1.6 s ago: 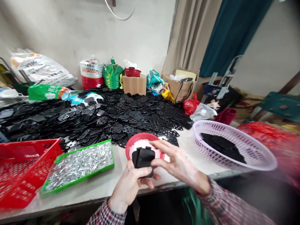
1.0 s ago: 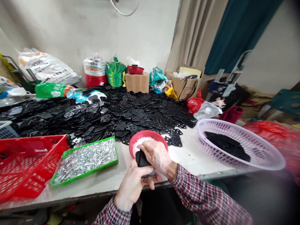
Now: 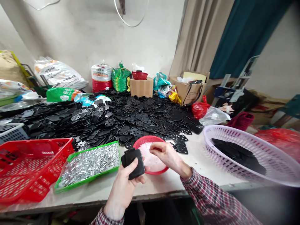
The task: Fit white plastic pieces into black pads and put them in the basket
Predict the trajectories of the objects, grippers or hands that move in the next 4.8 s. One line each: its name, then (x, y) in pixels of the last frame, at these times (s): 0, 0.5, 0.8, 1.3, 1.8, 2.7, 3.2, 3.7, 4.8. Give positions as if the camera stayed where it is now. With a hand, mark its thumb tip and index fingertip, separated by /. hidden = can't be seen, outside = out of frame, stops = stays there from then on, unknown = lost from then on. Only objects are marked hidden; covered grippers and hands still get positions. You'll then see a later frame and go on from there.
black plastic pad: (135, 164) (139, 166) (141, 166) (142, 168) (148, 184) hidden hidden hidden hidden
black plastic pad: (124, 161) (126, 161) (128, 161) (129, 162) (138, 169) (139, 164) (137, 164) (131, 160) (142, 162)
left hand: (139, 158)/(138, 153) (145, 162)/(143, 158) (147, 163)/(144, 159) (148, 166)/(147, 164) (151, 180)/(151, 171) (141, 156)/(142, 155) (136, 155)/(138, 156) (131, 154)/(134, 152) (143, 156)/(145, 150)
right hand: (151, 151)/(150, 155) (149, 149)/(148, 145) (151, 149)/(149, 141) (154, 154)/(147, 142) (154, 167)/(148, 167) (171, 141)/(166, 142) (151, 133)/(147, 135) (151, 150)/(147, 152) (146, 149)/(143, 140)

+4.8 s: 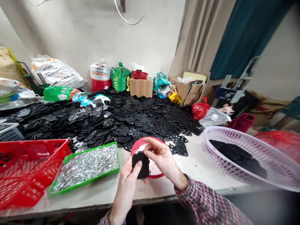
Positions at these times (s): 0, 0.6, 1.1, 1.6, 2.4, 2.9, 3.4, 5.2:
black plastic pad: (141, 166) (180, 158) hidden hidden hidden hidden hidden hidden
stack of black plastic pads: hidden hidden hidden hidden (129, 122) (135, 131) (136, 136) (130, 131)
left hand: (142, 160)/(144, 153) (150, 162)/(156, 163) (138, 153)/(142, 155) (123, 132)/(124, 128) (127, 121)/(130, 119) (127, 121)/(135, 122) unknown
right hand: (145, 152)/(142, 143) (190, 148)/(183, 144) (172, 135)/(169, 138) (144, 129)/(138, 124) (134, 121)/(132, 122) (140, 125)/(139, 131) (138, 135)/(138, 132) (138, 136)/(134, 134)

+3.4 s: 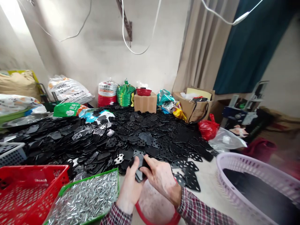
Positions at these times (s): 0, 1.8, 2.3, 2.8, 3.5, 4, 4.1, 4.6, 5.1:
stack of black plastic pads: (139, 167) (133, 163) (136, 164) (126, 172) (118, 173) (124, 179) (133, 188) (122, 219) outside
black plastic pad: hidden hidden hidden hidden (138, 137) (135, 166) (139, 181) (127, 220) outside
right hand: (142, 167)/(142, 161) (142, 171)/(137, 168) (144, 158)/(143, 154) (138, 159)/(133, 157) (138, 137)/(139, 135) (140, 170)/(136, 163) (145, 187)/(141, 174) (165, 193)/(162, 194) (157, 196)/(157, 202)

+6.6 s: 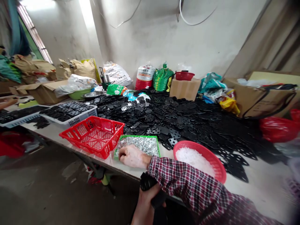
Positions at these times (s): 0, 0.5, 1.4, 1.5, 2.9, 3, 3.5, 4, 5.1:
stack of black plastic pads: (152, 187) (151, 188) (172, 168) (172, 168) (189, 176) (191, 180) (196, 186) (185, 174) (196, 179)
black plastic pad: hidden hidden (176, 169) (177, 170) (195, 181) (198, 185) (204, 193) (299, 191) hidden
left hand: (161, 181)/(162, 189) (160, 183)/(161, 181) (173, 162)/(178, 162) (173, 162)/(178, 161) (196, 180)/(206, 187) (196, 180)/(208, 188) (199, 181)/(211, 192) (189, 164)/(196, 166) (204, 174)/(200, 172)
right hand: (123, 159)/(118, 162) (122, 151)/(118, 153) (192, 166)/(186, 166) (192, 166)/(187, 167) (205, 166)/(199, 156) (211, 172)/(201, 162) (221, 176)/(208, 174) (296, 176)/(286, 167) (255, 181)/(247, 169)

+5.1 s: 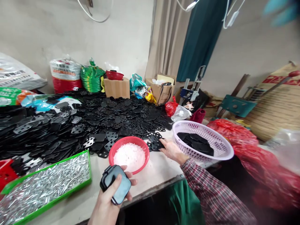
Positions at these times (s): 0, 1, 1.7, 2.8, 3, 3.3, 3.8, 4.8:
stack of black plastic pads: (116, 184) (111, 187) (97, 182) (105, 185) (106, 189) (113, 197) (118, 193) (102, 185)
black plastic pad: hidden (117, 187) (102, 182) (108, 188) (109, 192) (112, 201) (157, 158) hidden
black plastic pad: hidden hidden hidden hidden hidden hidden (120, 194) (106, 184)
left hand: (121, 174)/(123, 171) (115, 177)/(121, 175) (95, 172)/(109, 166) (106, 176)/(115, 172) (104, 177)/(120, 176) (105, 177)/(124, 187) (110, 180)/(128, 178) (108, 179)/(109, 172)
right hand: (162, 148)/(159, 142) (112, 169)/(109, 172) (126, 157)/(123, 161) (117, 163)/(110, 155) (116, 174)/(108, 166) (118, 177)/(114, 177) (162, 145)/(159, 140) (128, 162)/(128, 168)

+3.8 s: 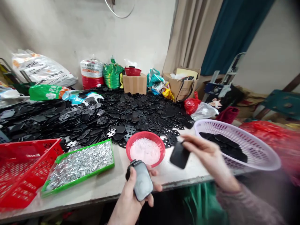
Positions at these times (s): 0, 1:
stack of black plastic pads: (140, 180) (126, 170)
black plastic pad: (142, 181) (130, 170)
left hand: (133, 167)/(149, 169) (131, 165)/(131, 160)
right hand: (185, 142)/(182, 136) (146, 154)/(147, 160)

